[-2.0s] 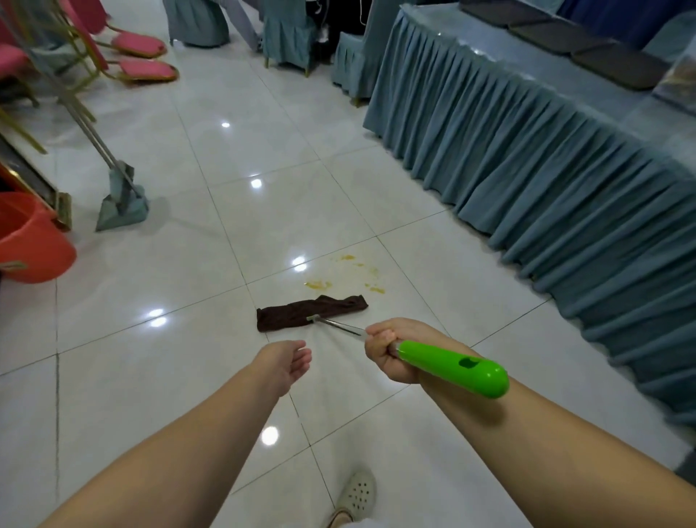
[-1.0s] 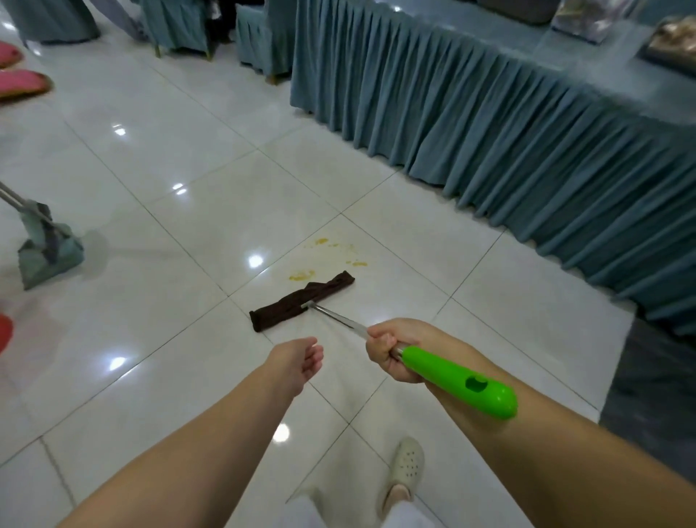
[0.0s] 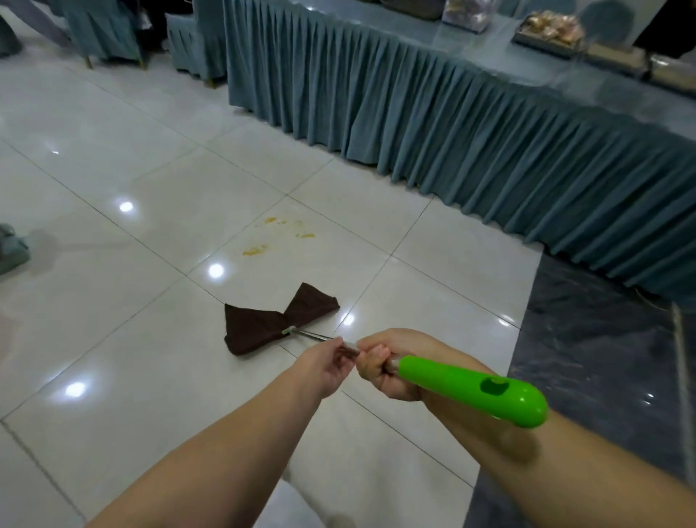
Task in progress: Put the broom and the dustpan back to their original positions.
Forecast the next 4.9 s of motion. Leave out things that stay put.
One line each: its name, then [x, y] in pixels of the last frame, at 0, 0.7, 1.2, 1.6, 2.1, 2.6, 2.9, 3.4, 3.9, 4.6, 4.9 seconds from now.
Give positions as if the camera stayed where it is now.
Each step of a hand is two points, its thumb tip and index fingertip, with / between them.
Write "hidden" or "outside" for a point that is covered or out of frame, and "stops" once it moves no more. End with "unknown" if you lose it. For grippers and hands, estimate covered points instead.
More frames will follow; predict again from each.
flat mop with green grip: [343, 345] [315, 330] [246, 228] [231, 190] [238, 157] [235, 140] [219, 135] [146, 129] [107, 150] [53, 202] [29, 206]
left hand: [341, 339]/[349, 346] [326, 336]/[330, 337] [260, 242]/[259, 238] [244, 206]/[242, 199] [247, 176]/[244, 167] [241, 158]/[240, 151] [226, 152]/[225, 146] [159, 153]/[148, 140] [122, 171]/[110, 161] [86, 225]/[71, 220] [67, 223]/[58, 221]
right hand: [357, 348]/[358, 349] [326, 336]/[330, 333] [252, 225]/[246, 218] [233, 184]/[230, 177] [237, 152]/[235, 145] [233, 135]/[231, 128] [216, 128]/[214, 122] [132, 129]/[128, 118] [94, 153]/[86, 143] [31, 200]/[14, 187] [12, 203]/outside

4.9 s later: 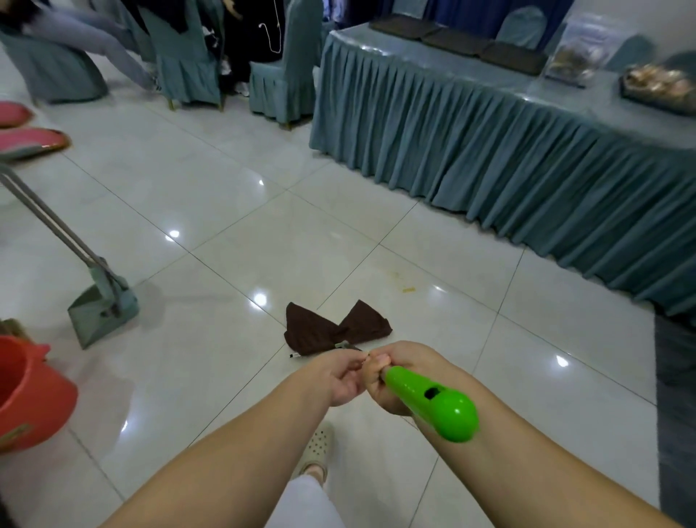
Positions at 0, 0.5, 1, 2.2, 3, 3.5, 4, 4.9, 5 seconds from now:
flat mop with green grip: [362, 354] [366, 357] [355, 316] [356, 208] [416, 233] [449, 223] [470, 220] [510, 222] [506, 216]
left hand: [370, 360]/[373, 363] [378, 368]/[382, 368] [362, 335]/[367, 330] [355, 224]/[354, 220] [414, 254]/[414, 244] [442, 236]/[444, 232] [459, 229]/[464, 227] [497, 231]/[505, 231] [492, 225]/[501, 225]
right hand: [368, 360]/[371, 352] [368, 366]/[382, 365] [353, 318]/[356, 319] [358, 200]/[361, 192] [417, 228]/[419, 219] [451, 224]/[459, 215] [474, 222]/[482, 216] [530, 222]/[537, 213] [526, 214]/[530, 207]

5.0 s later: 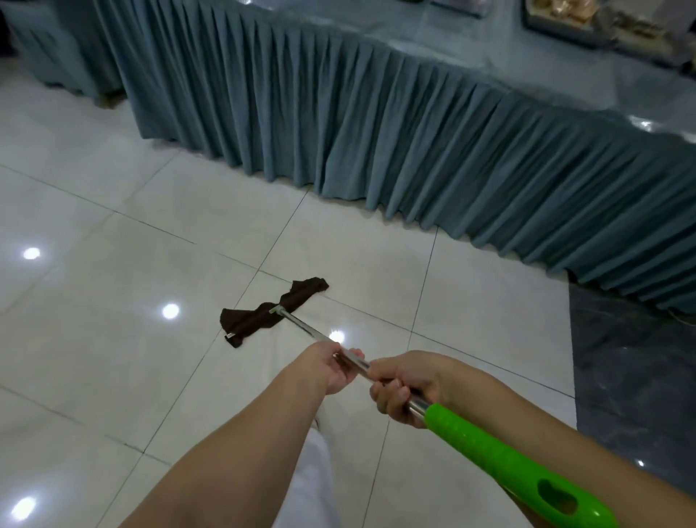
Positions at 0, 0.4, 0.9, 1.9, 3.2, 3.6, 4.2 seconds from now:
flat mop with green grip: [350, 356] [311, 253] [296, 199] [400, 133] [197, 115] [163, 135] [201, 109]
left hand: [342, 346]/[352, 351] [306, 259]/[317, 260] [294, 212]/[299, 208] [387, 148]/[390, 144] [197, 135]/[195, 131] [161, 151]/[160, 147] [198, 134]/[199, 129]
right hand: [372, 385]/[375, 376] [332, 260]/[328, 243] [318, 198]/[310, 184] [413, 119]/[420, 112] [214, 101]/[205, 91] [179, 121]/[160, 122] [210, 88]/[209, 70]

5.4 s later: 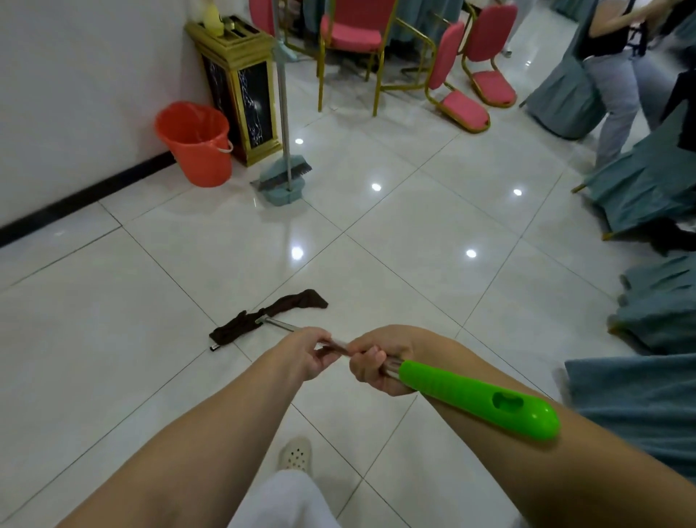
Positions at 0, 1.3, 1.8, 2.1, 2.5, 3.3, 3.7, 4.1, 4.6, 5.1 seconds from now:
flat mop with green grip: [335, 345] [375, 488] outside outside [389, 445] [182, 255] [180, 195] [172, 123] [57, 83] outside
left hand: [331, 340]/[331, 342] [342, 415]/[346, 426] [416, 469]/[419, 481] [401, 446]/[402, 449] [360, 389]/[361, 397] [229, 288]/[221, 287] [215, 237]/[216, 235] [197, 192]/[198, 186] [118, 162]/[116, 152] outside
right hand: [351, 356]/[362, 354] [359, 460]/[366, 461] outside [440, 510]/[453, 522] [378, 429]/[396, 436] [212, 287]/[216, 275] [209, 226]/[210, 216] [193, 170]/[192, 147] [101, 134]/[96, 127] outside

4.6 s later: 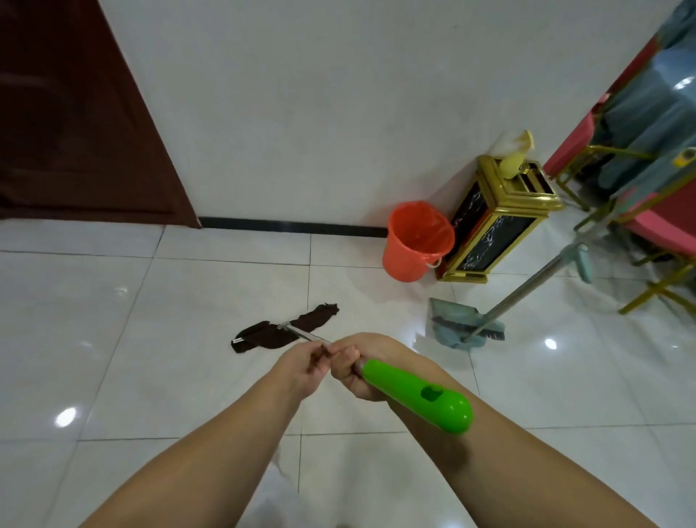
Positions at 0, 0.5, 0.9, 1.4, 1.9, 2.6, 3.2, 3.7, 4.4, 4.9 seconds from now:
flat mop with green grip: [326, 345] [246, 213] [222, 174] [234, 116] [236, 89] [204, 11] [194, 11] [206, 44] [230, 83] [230, 83]
left hand: [328, 348]/[333, 343] [263, 235]/[264, 228] [237, 197]/[240, 195] [247, 154]/[253, 145] [241, 121]/[241, 124] [215, 70]/[210, 70] [208, 72]/[204, 73] [209, 89]/[203, 95] [292, 118]/[290, 115] [394, 187]/[396, 189]
right hand: [331, 351]/[331, 353] [249, 216]/[248, 212] [220, 173]/[223, 168] [238, 102]/[232, 101] [229, 75]/[228, 77] [194, 0]/[199, 8] [184, 3]/[188, 11] [202, 32]/[207, 36] [306, 114]/[307, 117] [428, 211]/[427, 208]

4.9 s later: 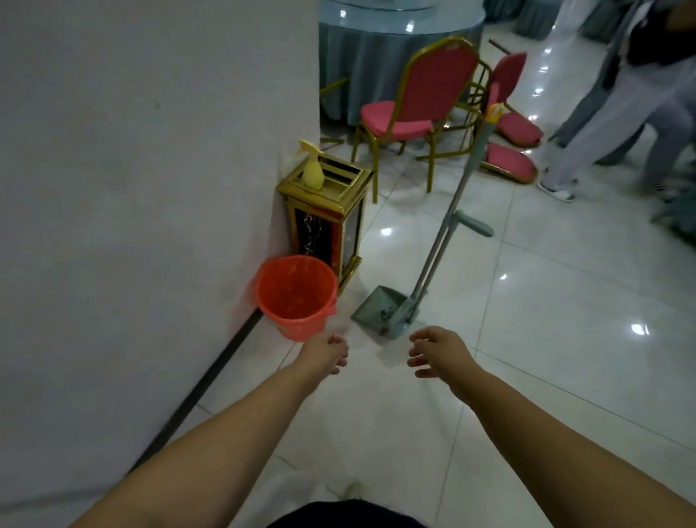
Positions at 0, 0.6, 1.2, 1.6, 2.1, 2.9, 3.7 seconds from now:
grey-green broom and dustpan set: [437, 250] [437, 250] [439, 235] [437, 243] [431, 254] [328, 308] [234, 313]
left hand: [343, 349]/[344, 347] [426, 262]/[428, 263] [476, 161]/[468, 148] [489, 157]/[491, 150] [492, 165]/[489, 155] [340, 230]/[336, 220] [192, 230]/[180, 217]
right hand: [418, 345]/[409, 340] [496, 276]/[487, 270] [503, 217]/[495, 215] [490, 234]/[491, 230] [499, 230]/[491, 233] [381, 271]/[380, 270] [263, 254]/[259, 255]

